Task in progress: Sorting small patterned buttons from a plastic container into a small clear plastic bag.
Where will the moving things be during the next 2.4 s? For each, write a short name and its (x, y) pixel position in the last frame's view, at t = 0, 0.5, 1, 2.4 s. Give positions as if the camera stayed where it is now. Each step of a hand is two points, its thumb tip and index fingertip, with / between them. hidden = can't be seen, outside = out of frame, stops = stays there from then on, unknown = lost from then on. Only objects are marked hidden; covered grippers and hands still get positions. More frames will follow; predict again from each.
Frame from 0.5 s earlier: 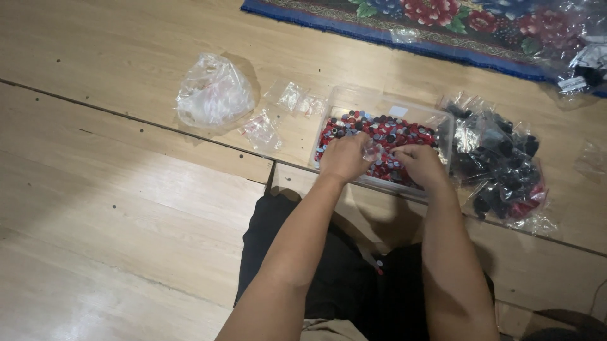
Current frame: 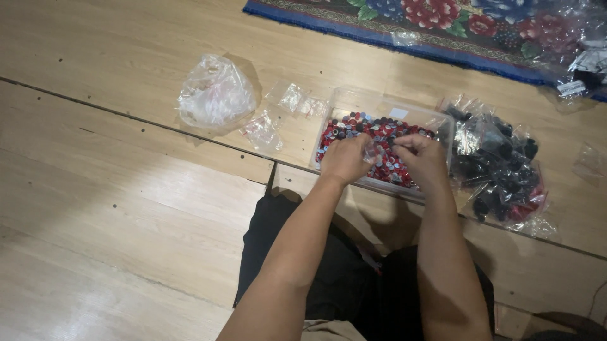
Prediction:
right hand: (398, 152)/(394, 142) (385, 170)/(384, 165) (391, 152)/(387, 147) (418, 172)/(403, 174)

